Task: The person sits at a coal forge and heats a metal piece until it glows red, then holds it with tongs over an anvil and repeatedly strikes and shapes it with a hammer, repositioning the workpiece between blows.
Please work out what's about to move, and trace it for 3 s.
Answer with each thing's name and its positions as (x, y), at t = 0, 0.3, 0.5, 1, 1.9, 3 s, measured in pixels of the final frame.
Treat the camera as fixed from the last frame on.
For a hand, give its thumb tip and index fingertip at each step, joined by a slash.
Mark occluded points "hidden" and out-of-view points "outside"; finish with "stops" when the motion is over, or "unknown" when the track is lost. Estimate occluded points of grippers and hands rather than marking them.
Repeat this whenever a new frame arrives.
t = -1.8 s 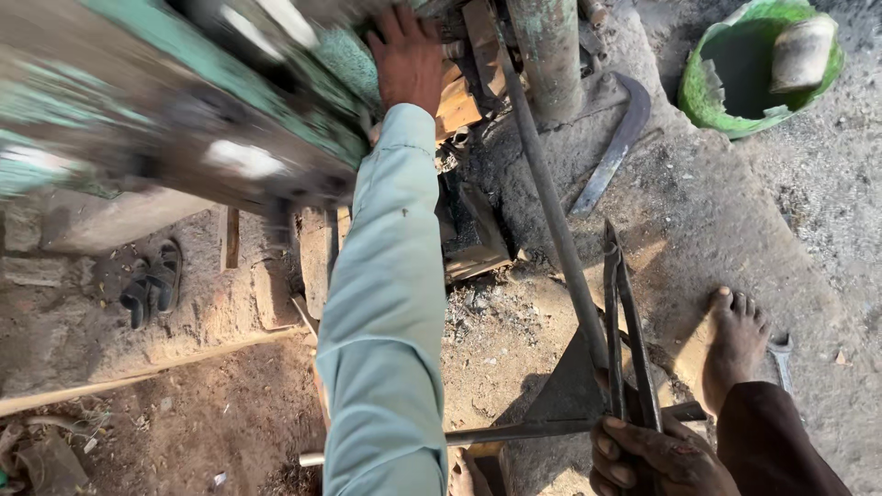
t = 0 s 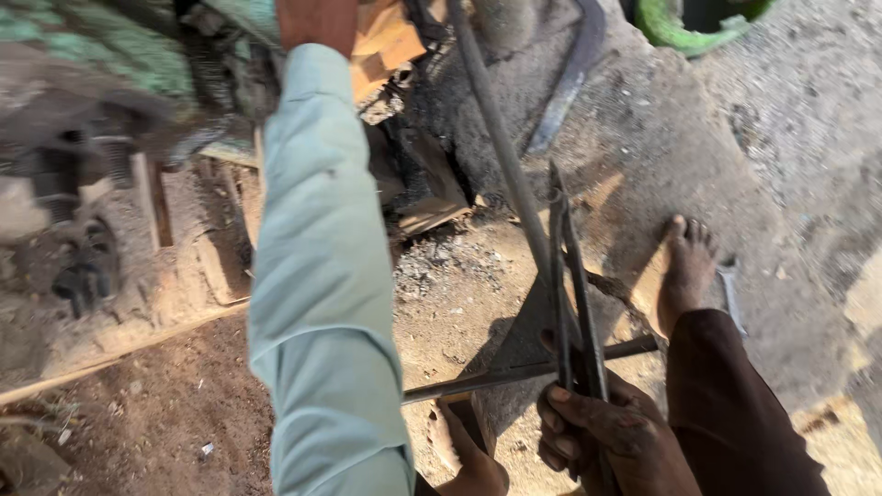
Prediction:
long iron tongs: (572, 303) (565, 315) (564, 312) (557, 321) (540, 359) (530, 356)
right hand: (558, 392)/(551, 356) (552, 400)/(550, 395) (547, 391)/(546, 371) (539, 409)/(530, 400) (523, 443)/(518, 441) (508, 437)/(496, 430)

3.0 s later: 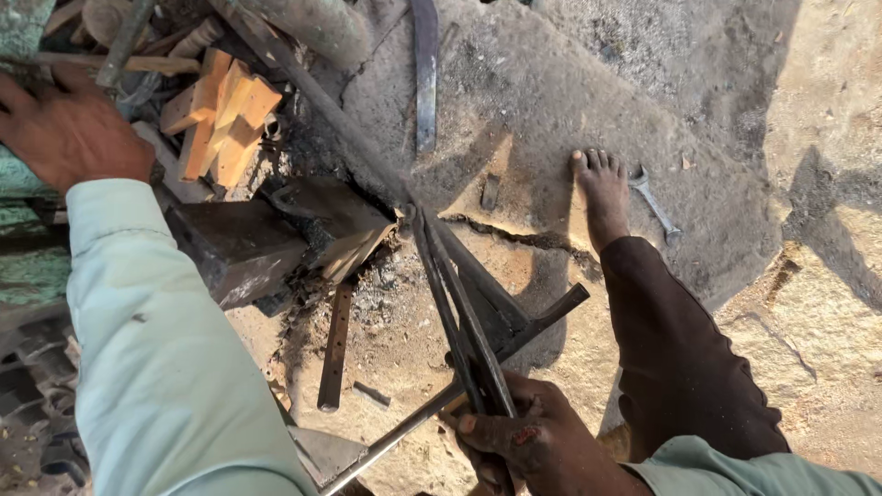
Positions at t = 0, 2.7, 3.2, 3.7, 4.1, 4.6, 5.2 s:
long iron tongs: (459, 324) (540, 57) (585, 61) (547, 146) (530, 272) (406, 338) (330, 291)
red-hot curved sickle blade: hidden (480, 53) (473, 57) (466, 61) (398, 153) (299, 288) (215, 289)
right hand: (462, 415)/(457, 411) (561, 75)/(522, 65) (610, 101)/(554, 78) (591, 213)/(580, 201) (602, 323)/(594, 306) (470, 374)/(444, 337) (412, 313)/(398, 299)

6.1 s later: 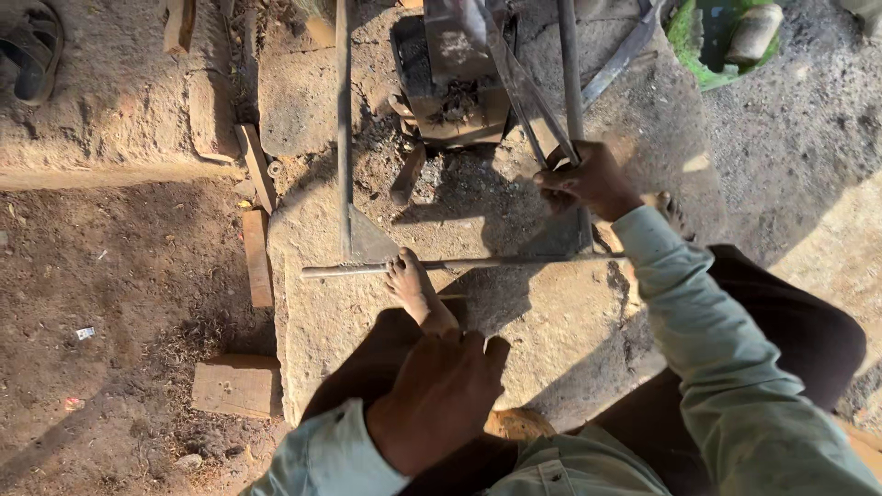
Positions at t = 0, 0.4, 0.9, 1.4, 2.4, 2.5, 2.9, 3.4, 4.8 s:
long iron tongs: (531, 103) (510, 115) (578, 182) (592, 206) (511, 80) (508, 99) (511, 131) (532, 127) (544, 92)
red-hot curved sickle blade: (466, 8) (447, 19) (509, 48) (532, 105) (536, 19) (537, 5) (521, 35) hidden hidden
left hand: (497, 388)/(483, 365) (494, 408)/(481, 382) (478, 362)/(463, 338) (452, 352)/(433, 335) (449, 351)/(434, 331) (446, 352)/(431, 328) (447, 343)/(431, 323) (460, 351)/(442, 328) (578, 118)/(573, 141)
right hand: (541, 178)/(549, 171) (521, 181)/(536, 176) (574, 271)/(563, 260) (599, 243)/(592, 248) (496, 87)/(488, 100) (492, 142)/(481, 141) (504, 177)/(499, 173) (517, 176)/(513, 180) (544, 143)/(542, 159)

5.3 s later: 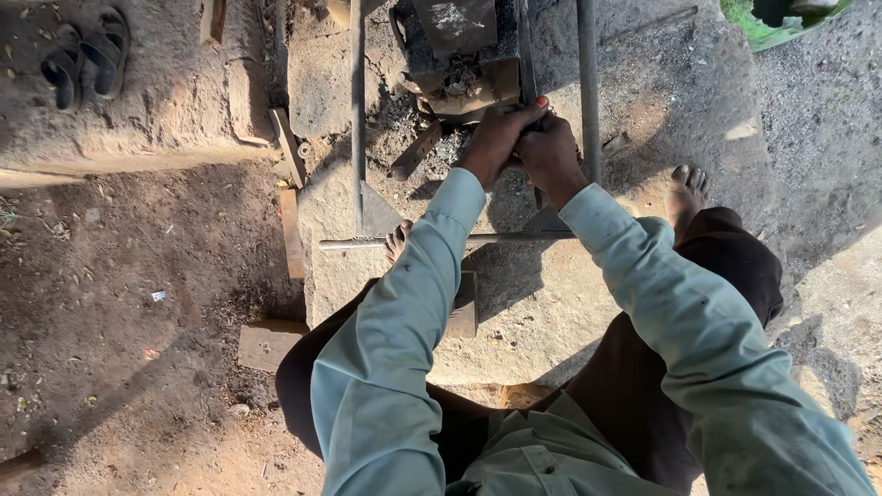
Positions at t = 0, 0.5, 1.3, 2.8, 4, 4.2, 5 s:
long iron tongs: (529, 85) (561, 100) (614, 123) (585, 124) (543, 114) (537, 107) (528, 114)
left hand: (541, 101)/(544, 120) (577, 128)/(579, 146) (640, 154)/(641, 173) (612, 143)/(613, 166) (568, 138)/(571, 154) (560, 132)/(566, 146) (549, 135)/(554, 148)
right hand: (522, 137)/(517, 130) (553, 159)/(550, 151) (618, 182)/(615, 184) (596, 180)/(591, 182) (552, 169)/(548, 171) (545, 164)/(541, 164) (537, 167)/(532, 168)

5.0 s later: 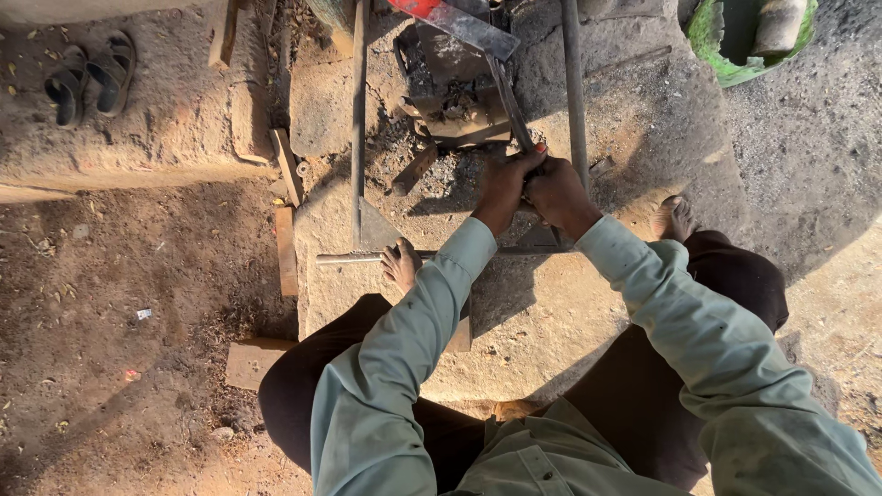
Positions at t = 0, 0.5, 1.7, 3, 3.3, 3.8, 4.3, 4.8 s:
long iron tongs: (520, 131) (538, 133) (583, 124) (601, 126) (614, 133) (624, 142) (607, 132) (593, 120)
red-hot curved sickle blade: (444, 15) (457, 10) (484, 9) (526, 13) (522, 17) (521, 33) (494, 20) (505, 17)
left hand: (540, 150)/(545, 163) (557, 147)/(563, 164) (608, 136)/(609, 155) (623, 141)/(623, 161) (637, 147)/(639, 166) (655, 159)/(653, 179) (635, 146)/(635, 164) (615, 131)/(617, 150)
right hand: (528, 181)/(523, 182) (543, 182)/(539, 181) (587, 172)/(587, 173) (605, 173)/(603, 174) (622, 180)/(620, 182) (640, 197)/(637, 195) (617, 179)/(615, 180) (600, 164)/(595, 167)

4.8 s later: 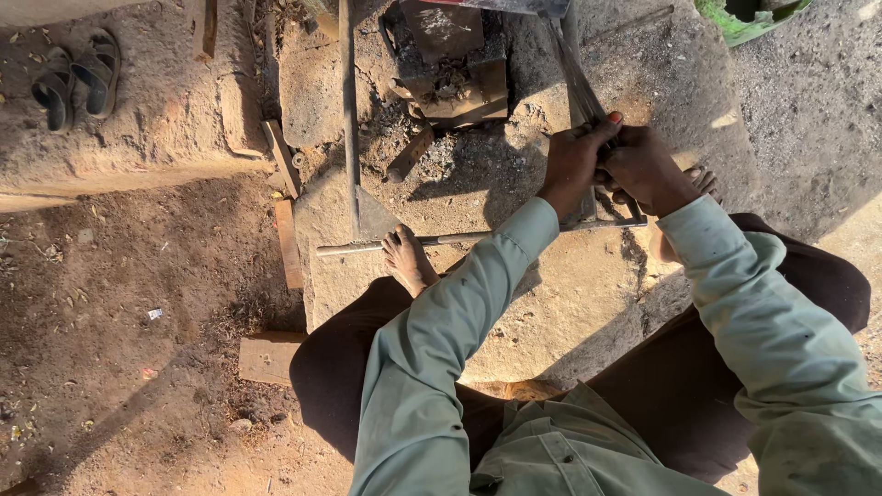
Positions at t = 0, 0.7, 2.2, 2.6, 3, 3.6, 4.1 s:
long iron tongs: (590, 107) (583, 102) (568, 91) (575, 96) (578, 98) (589, 107) (613, 125)
red-hot curved sickle blade: (493, 3) hidden outside outside outside (496, 6) (515, 3)
left hand: (613, 119)/(616, 138) (605, 118)/(602, 141) (587, 110)/(589, 129) (593, 111)/(597, 128) (599, 111)/(603, 131) (614, 117)/(615, 145) (639, 141)/(638, 161)
right hand: (599, 154)/(594, 157) (585, 154)/(581, 152) (572, 150)/(569, 153) (580, 153)/(576, 152) (583, 151)/(580, 151) (598, 157)/(592, 154) (620, 175)/(609, 174)

